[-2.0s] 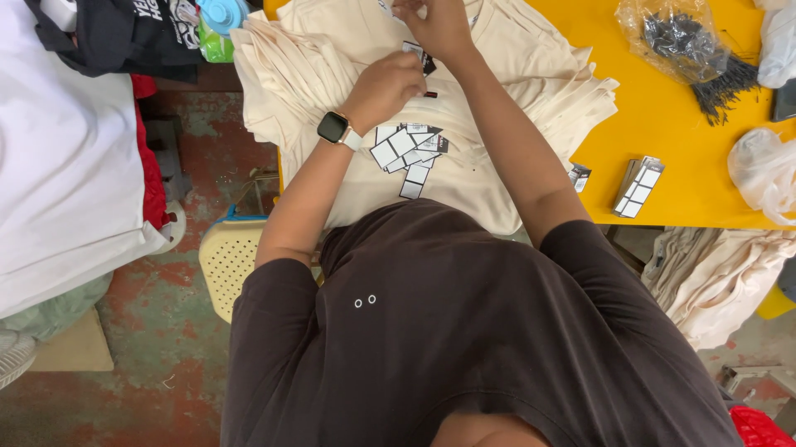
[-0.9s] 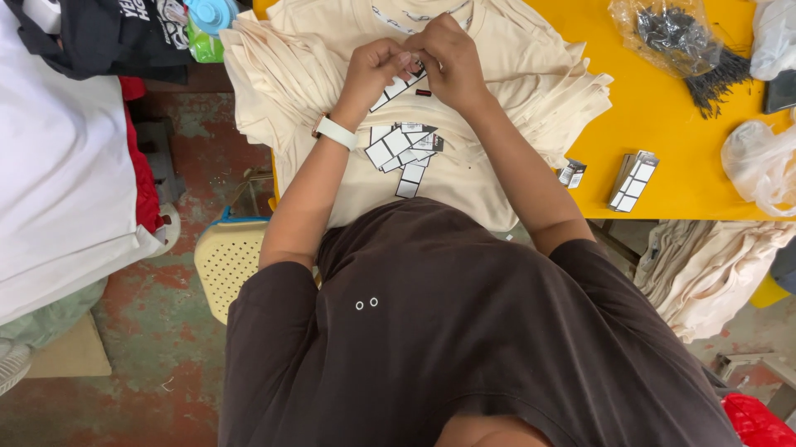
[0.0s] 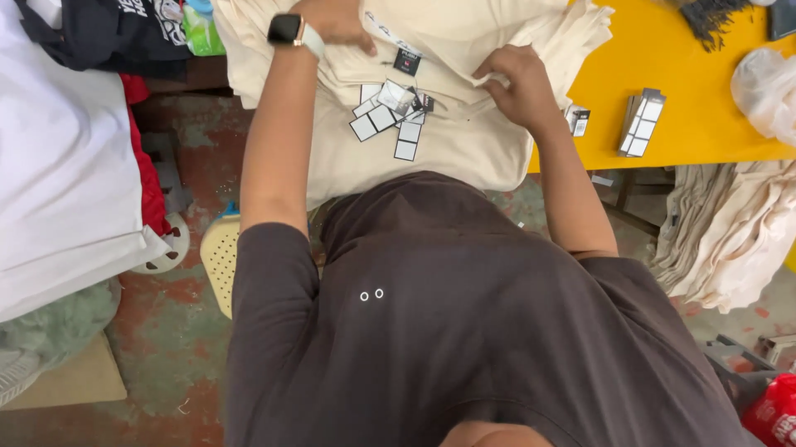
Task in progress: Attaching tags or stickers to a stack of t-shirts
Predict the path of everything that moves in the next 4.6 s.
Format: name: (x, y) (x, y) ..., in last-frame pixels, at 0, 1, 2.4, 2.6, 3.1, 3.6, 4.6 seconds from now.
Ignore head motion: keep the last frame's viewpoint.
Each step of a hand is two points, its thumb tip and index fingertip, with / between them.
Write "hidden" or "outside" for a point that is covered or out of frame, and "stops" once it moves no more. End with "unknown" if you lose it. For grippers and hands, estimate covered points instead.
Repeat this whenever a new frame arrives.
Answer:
cream t-shirt: (435, 62) (382, 71) stops
long black and white hang tag: (643, 124) (643, 124) (586, 134) (571, 133) (562, 132) (552, 131) (463, 107)
small barcode tag: (577, 120) (585, 136) (639, 123) (617, 122) (612, 123) (605, 124) (483, 116)
black string tag fastener: hidden hidden hidden outside (726, 48) (652, 70) (499, 113)
left hand: (377, 55)/(363, 11) (556, 136)/(560, 132) (640, 116)/(643, 86) (620, 117)/(611, 106) (655, 109)/(666, 110) (603, 114)/(600, 103) (477, 116)/(483, 100)
right hand: (481, 81)/(479, 77) (586, 127)/(602, 125) (713, 24)/(713, 25) outside (719, 45)/(707, 48) (691, 55)/(678, 56) (505, 113)/(499, 121)

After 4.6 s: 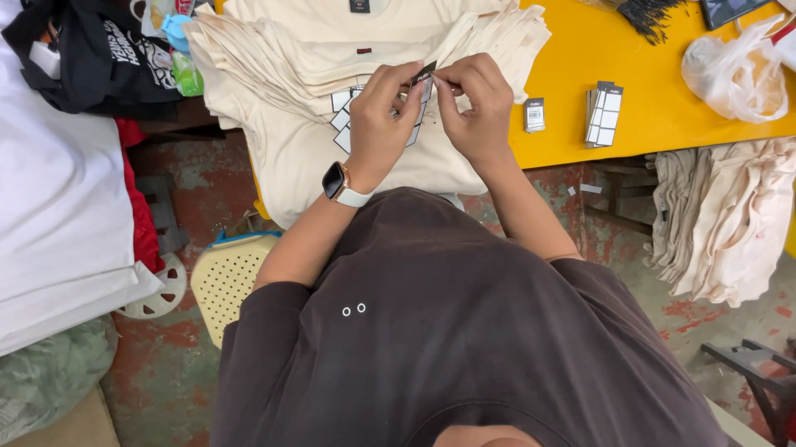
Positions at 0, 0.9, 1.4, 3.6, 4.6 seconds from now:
cream t-shirt: (363, 31) (363, 31) (380, 54) hidden (376, 49)
long black and white hang tag: (418, 93) (378, 48) (357, 77) (362, 79) (352, 60)
small barcode tag: (423, 79) (379, 43) (363, 60) (367, 64) (355, 43)
black string tag fastener: (437, 75) (410, 6) (375, 24) hidden (348, 20)
left hand: (421, 85)/(422, 67) (371, 36)/(374, 26) (345, 33)/(353, 23) (353, 49)/(354, 48) (346, 28)/(342, 31)
right hand: (442, 74)/(438, 82) outside (386, 24)/(379, 16) unknown

